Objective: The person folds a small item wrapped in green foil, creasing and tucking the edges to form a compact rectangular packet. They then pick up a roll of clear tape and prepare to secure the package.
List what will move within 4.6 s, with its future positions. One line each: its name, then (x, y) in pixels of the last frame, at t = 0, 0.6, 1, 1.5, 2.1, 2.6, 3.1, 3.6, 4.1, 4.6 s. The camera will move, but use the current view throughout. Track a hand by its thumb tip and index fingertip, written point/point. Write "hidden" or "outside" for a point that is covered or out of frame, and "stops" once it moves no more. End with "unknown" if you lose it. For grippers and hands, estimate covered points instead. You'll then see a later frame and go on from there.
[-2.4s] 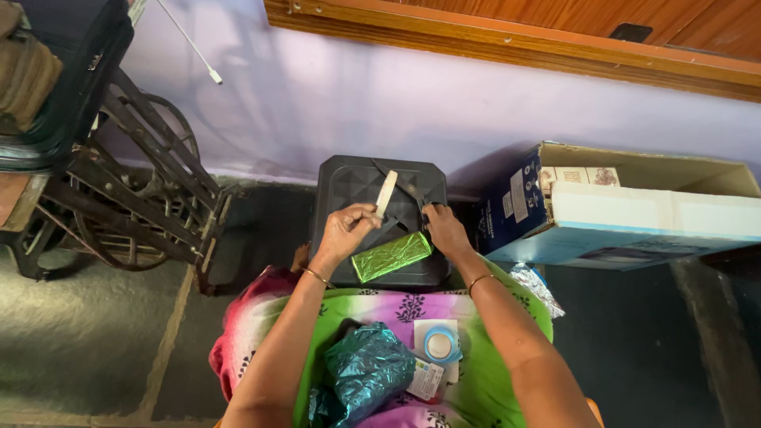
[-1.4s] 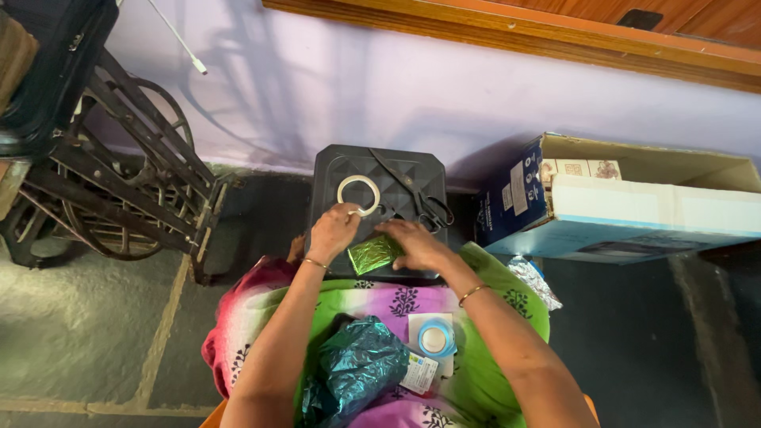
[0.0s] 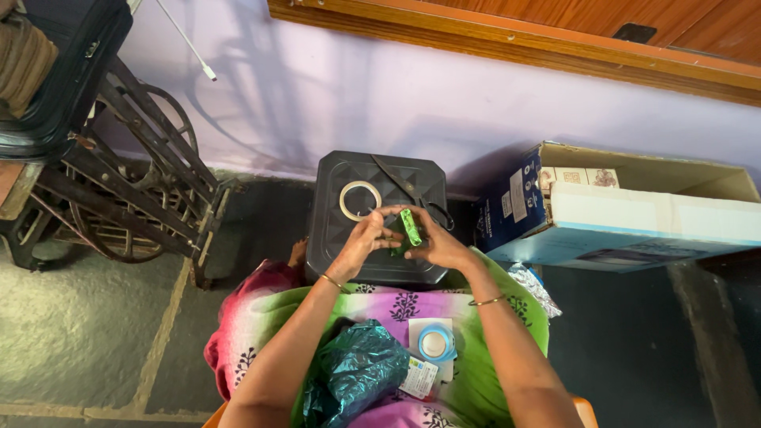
left hand: (378, 211)/(399, 212) (398, 228)/(397, 214) (386, 219)/(394, 215) (393, 223)/(393, 215) (404, 232)/(398, 219) stops
right hand: (406, 259)/(404, 209) (407, 259)/(405, 209) (415, 252)/(415, 210) (413, 246)/(406, 222) (418, 228)/(412, 229) (418, 228)/(418, 231) (425, 217)/(422, 217) (419, 223)/(422, 219) (413, 228)/(418, 223) (414, 230)/(415, 227)

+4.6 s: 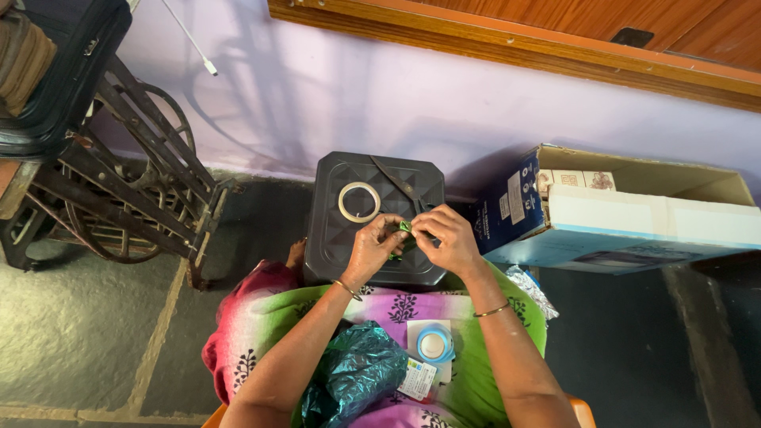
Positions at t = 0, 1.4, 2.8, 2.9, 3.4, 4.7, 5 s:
green foil-wrapped packet: (403, 232) (401, 227) (370, 196) (371, 195) (419, 197) (394, 229) (395, 234)
left hand: (404, 233)/(404, 223) (393, 223)/(390, 212) (321, 192)/(322, 194) (320, 193)/(322, 197) (375, 221)/(368, 216) (391, 225)/(387, 207) (384, 248)/(401, 221)
right hand: (415, 233)/(417, 231) (416, 227)/(414, 208) (408, 246)/(413, 212) (403, 245)/(413, 213) (423, 210)/(419, 212) (401, 232)/(404, 218) (401, 240)/(402, 225)

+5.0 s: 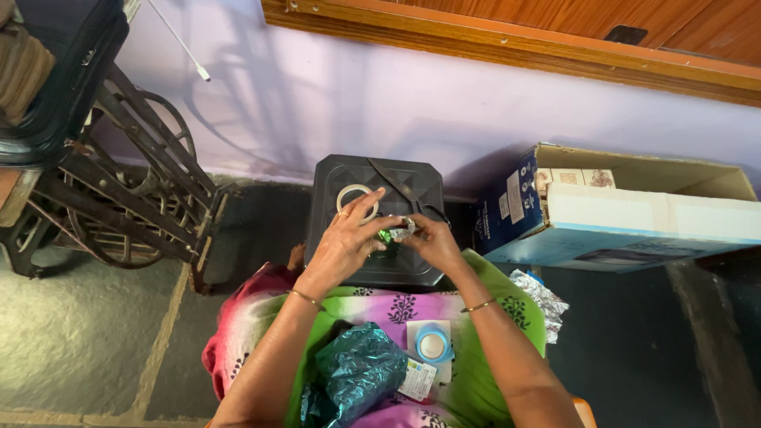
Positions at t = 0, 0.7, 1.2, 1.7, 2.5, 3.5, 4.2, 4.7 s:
green foil-wrapped packet: (392, 234) (388, 247) (386, 248) (383, 235) (387, 251) (392, 250) (389, 232) (388, 232)
left hand: (381, 248)/(398, 220) (370, 257)/(379, 243) (371, 260)/(380, 253) (358, 251)/(367, 202) (379, 258)/(392, 241) (384, 257)/(395, 240) (390, 242)/(387, 225) (395, 242)/(391, 227)
right hand: (399, 240)/(400, 225) (395, 255)/(389, 235) (391, 256)/(388, 236) (391, 252)/(392, 233) (399, 255)/(391, 228) (407, 237)/(407, 220) (392, 254)/(400, 230) (399, 235)/(403, 230)

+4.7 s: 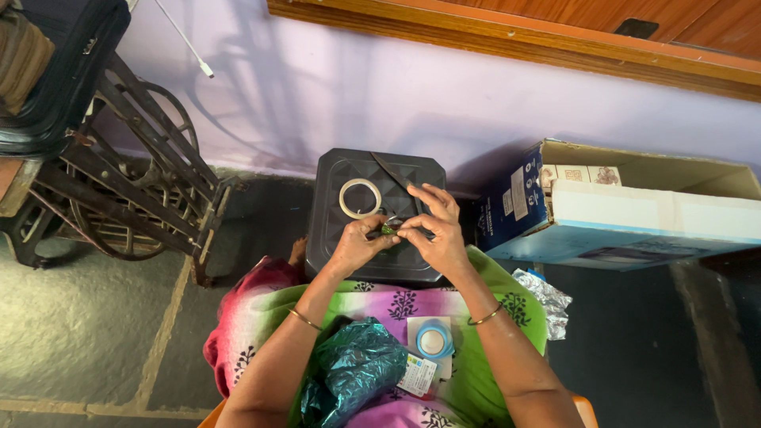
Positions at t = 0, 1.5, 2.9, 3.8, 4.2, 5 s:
left hand: (397, 240)/(393, 224) (392, 220)/(394, 211) (392, 237)/(375, 208) (384, 238)/(391, 231) (381, 240)/(394, 232) (402, 251)/(399, 241)
right hand: (402, 233)/(405, 228) (413, 223)/(412, 216) (420, 220)/(421, 224) (417, 223)/(409, 222) (418, 223)/(411, 226) (416, 224)/(410, 229)

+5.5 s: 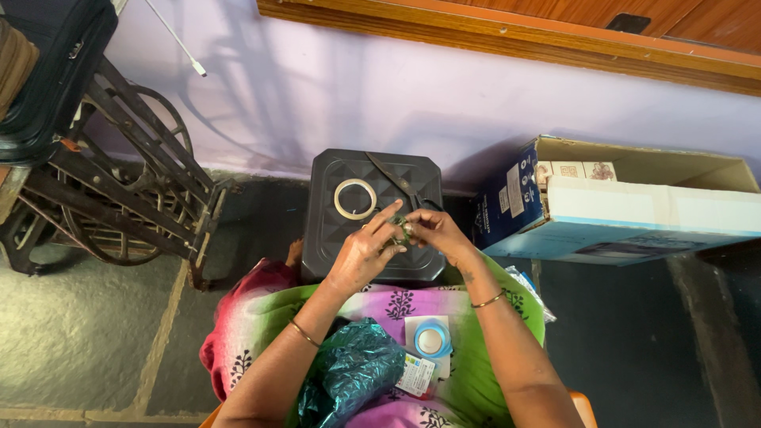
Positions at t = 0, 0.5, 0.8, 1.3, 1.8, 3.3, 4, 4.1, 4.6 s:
left hand: (403, 251)/(395, 239) (403, 255)/(397, 214) (380, 246)/(376, 203) (381, 232)/(384, 226) (387, 231)/(383, 227) (400, 236)/(393, 227) stops

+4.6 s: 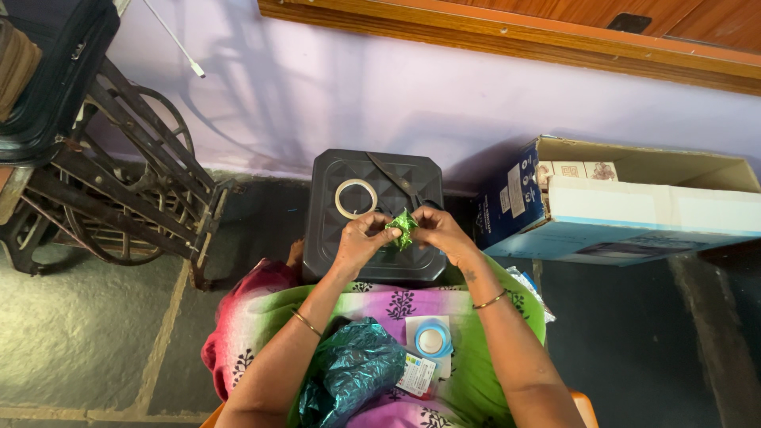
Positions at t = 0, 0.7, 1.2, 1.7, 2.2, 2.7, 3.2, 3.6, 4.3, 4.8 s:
left hand: (397, 231)/(392, 224) (409, 242)/(401, 230) (405, 237)/(399, 230) (404, 220)/(398, 218) (393, 210)/(396, 213) (399, 216)/(398, 214) (401, 234)/(402, 214) (404, 224)/(403, 218) stops
right hand: (409, 232)/(410, 226) (409, 228)/(406, 225) (418, 214)/(412, 220) (424, 229)/(419, 215) (415, 244)/(414, 222) (414, 235)/(415, 221) (415, 223)/(416, 216) (410, 237)/(415, 219) (413, 220)/(414, 216) (405, 232)/(414, 214)

